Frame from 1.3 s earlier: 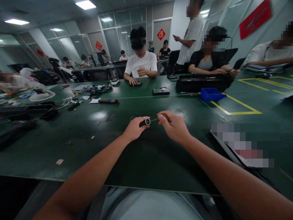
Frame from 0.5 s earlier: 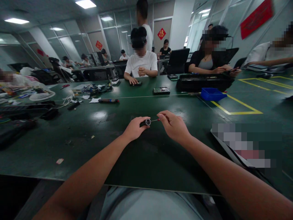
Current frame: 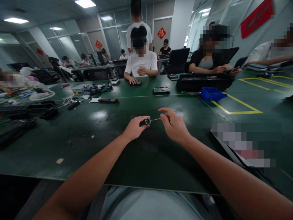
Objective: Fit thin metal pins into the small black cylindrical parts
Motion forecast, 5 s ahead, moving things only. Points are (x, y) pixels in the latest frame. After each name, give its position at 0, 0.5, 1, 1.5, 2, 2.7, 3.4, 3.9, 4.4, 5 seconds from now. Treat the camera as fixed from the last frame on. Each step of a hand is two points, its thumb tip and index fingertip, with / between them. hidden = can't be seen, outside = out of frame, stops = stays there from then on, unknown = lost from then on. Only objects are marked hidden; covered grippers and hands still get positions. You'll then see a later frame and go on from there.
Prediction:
small black cylinder with silver rim: (145, 122) (146, 123) (146, 123) (145, 122) (145, 122) (145, 123) (145, 122) (143, 119) (144, 122) (141, 115)
left hand: (149, 125)/(150, 117) (150, 127)/(153, 119) (150, 126)/(151, 118) (149, 126)/(150, 118) (149, 126)/(150, 118) (149, 127)/(150, 118) (149, 126)/(150, 118) (146, 122)/(149, 114) (146, 125)/(149, 118) (145, 119)/(145, 111)
right hand: (162, 115)/(158, 112) (166, 108)/(163, 113) (165, 109)/(163, 112) (159, 113)/(164, 120) (160, 118)/(158, 117) (160, 117)/(158, 112) (162, 114)/(158, 113) (165, 108)/(163, 113) (166, 109)/(163, 113) (165, 110)/(164, 115)

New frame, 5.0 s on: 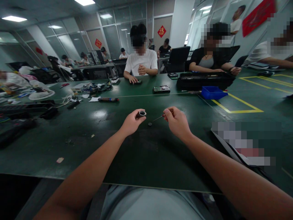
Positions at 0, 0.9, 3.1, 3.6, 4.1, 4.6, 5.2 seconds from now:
small black cylinder with silver rim: (141, 114) (148, 124) hidden (21, 139) (47, 124) (102, 112) (149, 125)
left hand: (145, 118)/(145, 110) (152, 127)/(151, 125) unknown
right hand: (165, 109)/(164, 114) (163, 111)/(162, 115) stops

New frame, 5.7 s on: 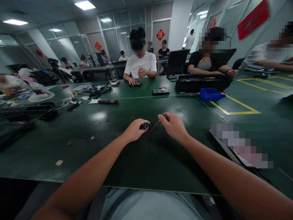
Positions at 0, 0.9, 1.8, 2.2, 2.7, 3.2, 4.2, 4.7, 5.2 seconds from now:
thin metal pin tool with red handle: (157, 123) (155, 118) (153, 120) (154, 120) (155, 120) (156, 120) (155, 121) (156, 120) (156, 117)
left hand: (145, 130)/(150, 124) (146, 126)/(148, 118) stops
right hand: (160, 115)/(159, 121) (161, 115)/(159, 116) (157, 117)/(162, 122) (157, 120)/(155, 117) (159, 117)/(156, 116) (160, 116)/(156, 116) (158, 117)/(156, 117) (160, 116)/(158, 116) (164, 110)/(162, 115)

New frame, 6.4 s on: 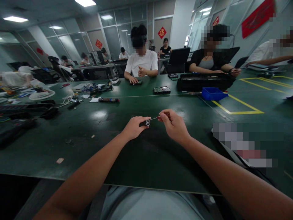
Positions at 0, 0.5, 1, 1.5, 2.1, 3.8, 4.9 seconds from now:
small black cylinder with silver rim: (145, 123) (145, 123) (145, 124) (145, 123) (139, 117) hidden hidden
left hand: (148, 127)/(151, 118) (148, 127)/(152, 119) (148, 127)/(152, 120) (148, 127)/(151, 120) (146, 117)/(144, 117) unknown

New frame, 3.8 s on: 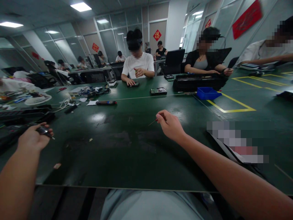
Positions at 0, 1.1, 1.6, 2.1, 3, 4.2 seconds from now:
small black cylinder with silver rim: hidden hidden hidden (53, 128) (150, 132) (143, 123)

